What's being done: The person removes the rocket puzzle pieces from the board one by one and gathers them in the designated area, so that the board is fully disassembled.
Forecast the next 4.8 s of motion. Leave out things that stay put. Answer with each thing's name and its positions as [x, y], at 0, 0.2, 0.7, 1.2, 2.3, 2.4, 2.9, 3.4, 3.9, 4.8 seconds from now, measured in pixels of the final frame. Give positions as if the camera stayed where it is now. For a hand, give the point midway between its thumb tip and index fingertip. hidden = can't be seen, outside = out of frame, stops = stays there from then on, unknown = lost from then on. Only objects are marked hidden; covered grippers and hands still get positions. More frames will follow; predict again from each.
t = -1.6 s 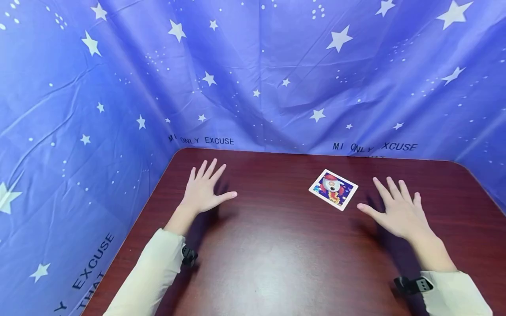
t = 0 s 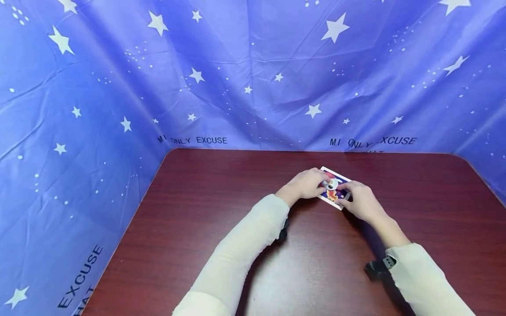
wooden rocket puzzle board: [331, 188] [331, 187] [322, 192] [302, 204] [290, 231] [291, 232] [291, 234] stops
left hand: [332, 186] [330, 187] [317, 195] [298, 208] [286, 241] [287, 242] [286, 245] [286, 247] [285, 246] [282, 244]
right hand: [343, 195] [342, 196] [334, 201] [315, 212] [304, 241] [305, 241] [305, 246] stops

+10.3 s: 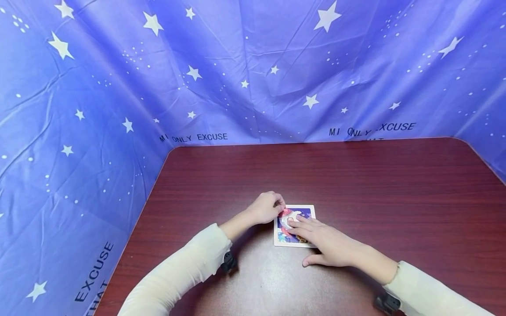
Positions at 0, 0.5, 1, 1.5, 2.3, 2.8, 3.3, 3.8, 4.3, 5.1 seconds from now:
red corner puzzle piece: [285, 212] [285, 213] [285, 213] [286, 213] [285, 212] [286, 213] [286, 213] [286, 213] [285, 214] [268, 214]
left hand: [287, 209] [287, 210] [288, 211] [287, 210] [285, 210] [286, 212] [290, 212] [287, 212] [285, 212] [270, 211]

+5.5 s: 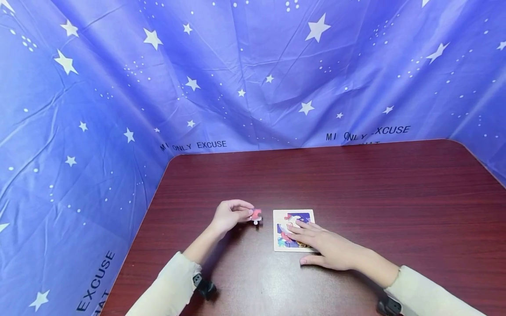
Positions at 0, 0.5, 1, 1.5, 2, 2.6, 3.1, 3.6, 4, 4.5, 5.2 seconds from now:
red corner puzzle piece: [255, 215] [238, 209] [223, 205] [218, 209] stops
left hand: [256, 212] [238, 207] [223, 204] [217, 206] [220, 210] [218, 209] [218, 209] [218, 207] [221, 203] [239, 201] [280, 213]

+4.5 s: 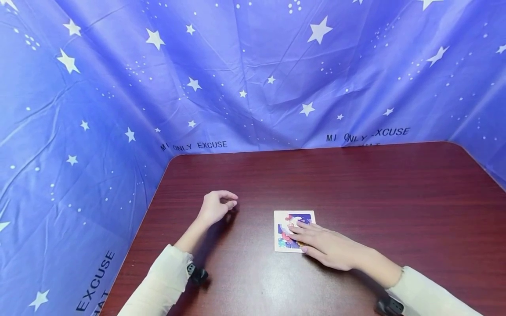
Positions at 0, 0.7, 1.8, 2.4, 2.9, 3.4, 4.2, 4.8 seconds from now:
left hand: [240, 202] [280, 213] [293, 219] stops

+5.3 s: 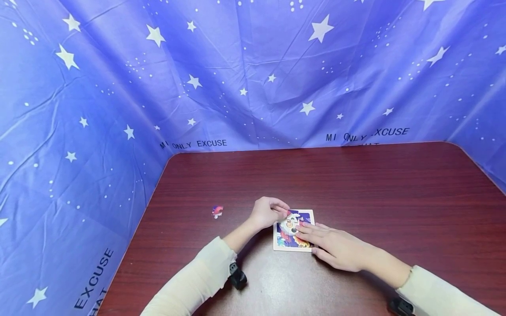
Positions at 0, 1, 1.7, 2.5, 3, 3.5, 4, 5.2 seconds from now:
purple and white puzzle piece: [293, 215] [271, 214] [257, 213] [242, 210] [236, 211] stops
left hand: [291, 214] [270, 214] [256, 212] [241, 208] [235, 210] [234, 209] [234, 211] [238, 206]

